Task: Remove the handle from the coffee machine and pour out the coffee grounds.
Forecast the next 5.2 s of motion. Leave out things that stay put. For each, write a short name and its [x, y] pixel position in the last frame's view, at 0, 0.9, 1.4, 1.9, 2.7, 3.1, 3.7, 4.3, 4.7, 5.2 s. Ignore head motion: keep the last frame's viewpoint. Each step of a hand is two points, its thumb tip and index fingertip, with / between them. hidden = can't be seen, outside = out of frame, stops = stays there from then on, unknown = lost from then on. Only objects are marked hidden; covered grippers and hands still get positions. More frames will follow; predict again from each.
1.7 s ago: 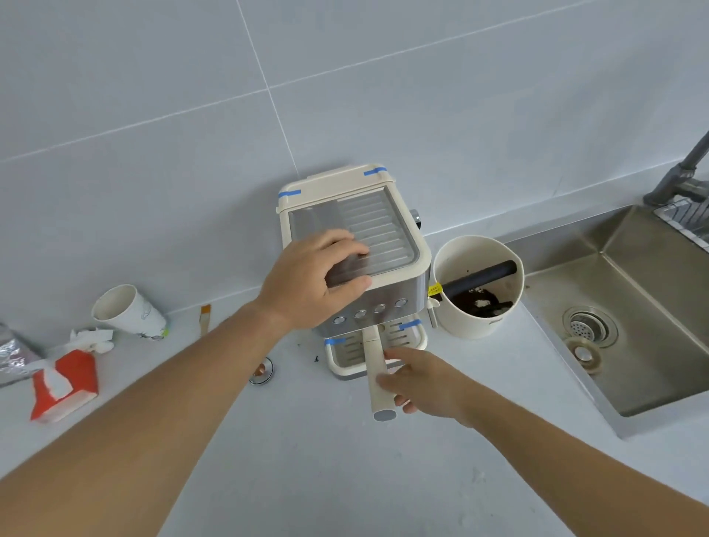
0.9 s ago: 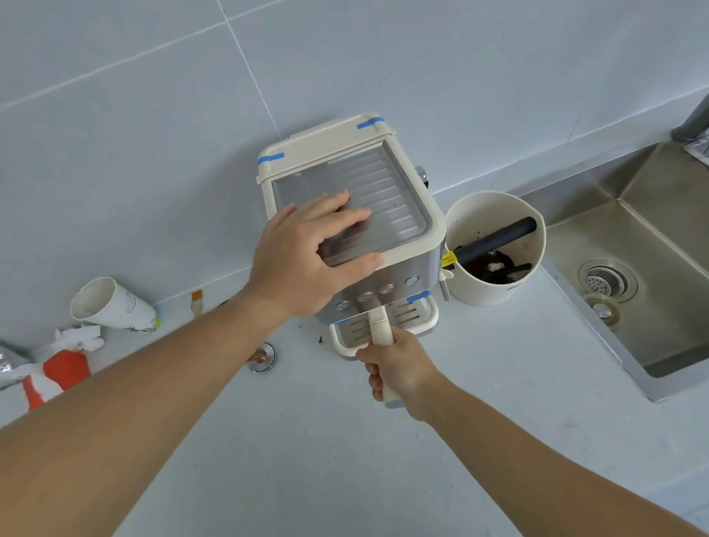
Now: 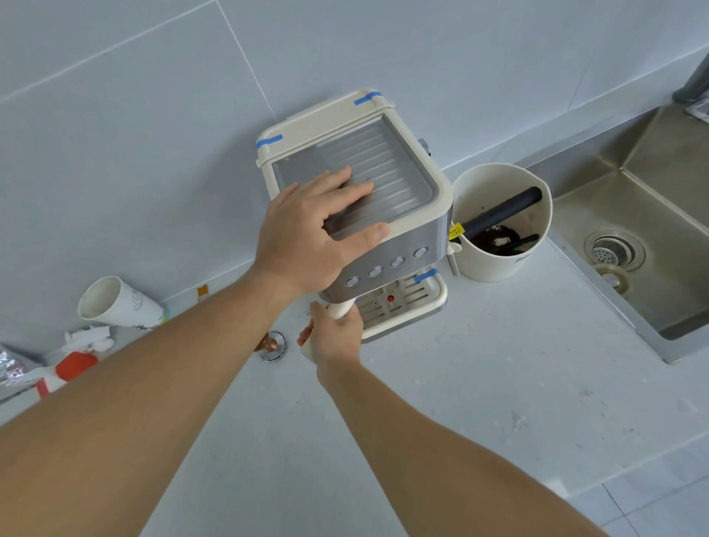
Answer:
portafilter with cream handle: [332, 317] [385, 371] [460, 391] [567, 324] [576, 220] [557, 207] [530, 207] stops
left hand: [385, 221]/[371, 181] [381, 222]/[371, 180] [378, 222]/[369, 179] [376, 219]/[365, 179] [428, 160]/[403, 143] [423, 152]/[403, 139] [421, 146]/[398, 135] stops
right hand: [315, 315]/[318, 312] [364, 409]/[373, 404] [446, 437]/[459, 424] [544, 376]/[554, 363] [556, 269]/[542, 255] [532, 251]/[534, 236] [529, 252]/[525, 224] [526, 252]/[522, 224] [527, 248]/[530, 223] [528, 249]/[526, 228]

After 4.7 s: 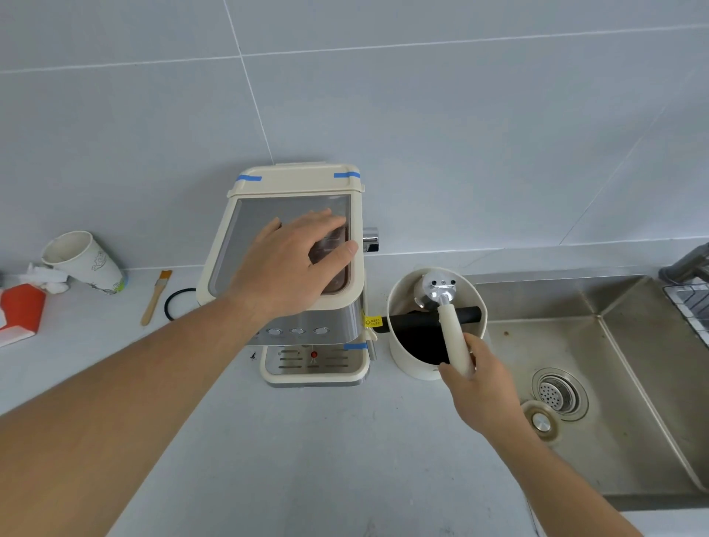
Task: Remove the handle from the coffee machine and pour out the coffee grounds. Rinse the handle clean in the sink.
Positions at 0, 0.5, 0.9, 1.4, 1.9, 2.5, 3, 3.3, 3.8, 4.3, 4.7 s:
portafilter with cream handle: [451, 328] [450, 326] [457, 326] [481, 338] [473, 372] [562, 405] outside outside outside outside outside
left hand: [348, 241]/[345, 218] [349, 242]/[346, 220] [347, 242]/[344, 220] [349, 243]/[344, 220] [349, 245]/[344, 233] [348, 251]/[339, 248] [335, 252]/[336, 241] [404, 276]/[381, 244] outside outside outside
right hand: [443, 363]/[452, 341] [443, 364]/[448, 343] [447, 362]/[455, 340] [472, 367]/[461, 348] [462, 397]/[436, 365] [545, 443]/[514, 385] outside/[665, 382] outside outside outside outside

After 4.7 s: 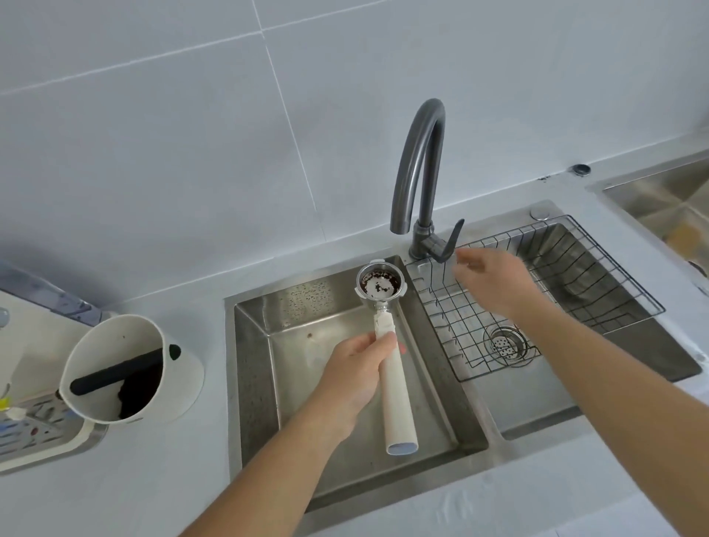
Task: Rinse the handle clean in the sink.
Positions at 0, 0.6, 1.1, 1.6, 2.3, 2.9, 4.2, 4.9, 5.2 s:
portafilter with cream handle: [390, 357] [397, 337] [399, 329] [394, 322] [393, 316] [385, 329] [390, 336] [360, 336] [366, 326]
left hand: [395, 335]/[411, 347] [402, 321]/[409, 325] [405, 309]/[414, 316] [401, 301]/[410, 305] [400, 295]/[415, 305] [395, 310]/[402, 322] [399, 318]/[414, 333] [368, 324]/[376, 325] [374, 311]/[387, 307]
right hand: [455, 265]/[453, 253] [468, 240]/[462, 240] [477, 239]/[464, 238] [477, 239]/[464, 237] [475, 241]/[465, 240] [475, 242]/[466, 240] [468, 240]/[465, 240] stops

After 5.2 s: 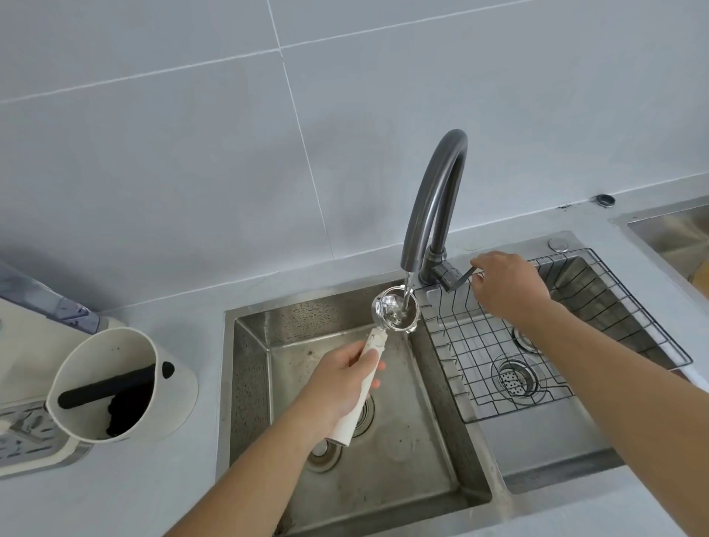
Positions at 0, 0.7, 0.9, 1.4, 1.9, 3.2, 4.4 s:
portafilter with cream handle: [368, 362] [398, 361] [396, 367] [390, 364] [378, 383] [387, 356] [374, 369]
left hand: [378, 346]/[391, 343] [403, 340]/[422, 353] [400, 347]/[418, 363] [397, 344]/[401, 358] [387, 366]/[393, 374] [392, 342]/[408, 340] [381, 350]/[390, 356]
right hand: [479, 273]/[477, 270] [478, 273]/[477, 269] [479, 274]/[477, 270] [479, 275]/[476, 270] [481, 274]/[476, 270] [481, 276]/[476, 270] [475, 284]/[480, 251]

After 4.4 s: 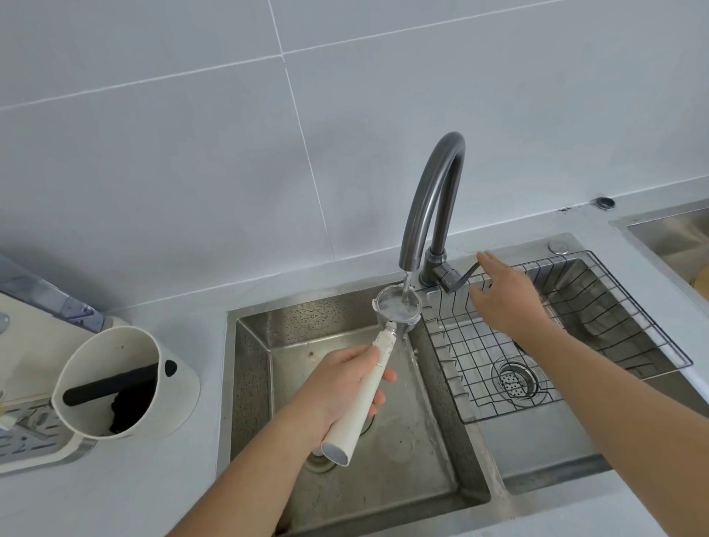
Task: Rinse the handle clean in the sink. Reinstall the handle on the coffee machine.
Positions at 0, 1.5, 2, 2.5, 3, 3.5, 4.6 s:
portafilter with cream handle: [373, 368] [311, 341] [287, 356] [287, 414] [266, 420] [136, 502] outside
left hand: [380, 349]/[389, 355] [320, 354]/[320, 330] [296, 369]/[296, 344] [297, 390]/[316, 403] [272, 393]/[286, 388] [155, 466]/[168, 468] outside
right hand: [474, 285]/[479, 253] [452, 278]/[475, 253] [448, 289]/[456, 268] [370, 385]/[371, 368] [243, 473]/[243, 458] outside outside

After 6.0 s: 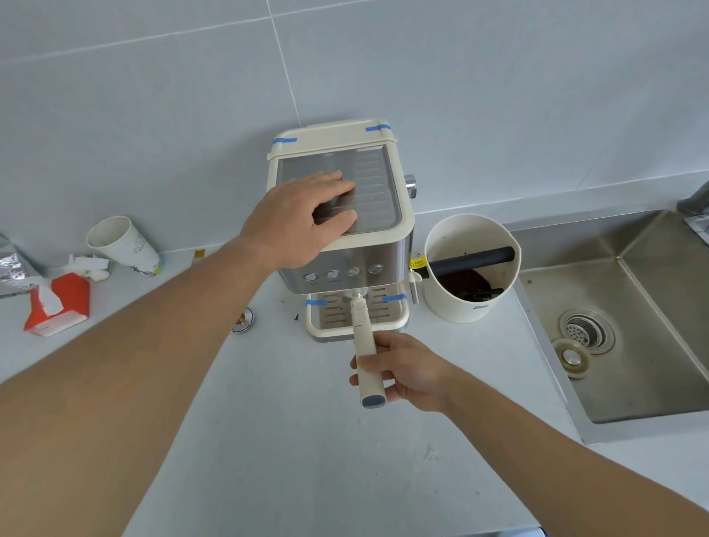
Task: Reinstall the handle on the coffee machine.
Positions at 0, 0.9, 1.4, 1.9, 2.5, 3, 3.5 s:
portafilter with cream handle: [363, 335] [314, 319] [291, 309] [289, 309] [283, 305] [326, 320] [345, 321]
right hand: [356, 364]/[354, 341] [290, 331]/[304, 315] [266, 310]/[286, 301] [265, 310]/[288, 300] [260, 301]/[284, 294] [301, 335]/[312, 316] [324, 352]/[328, 322]

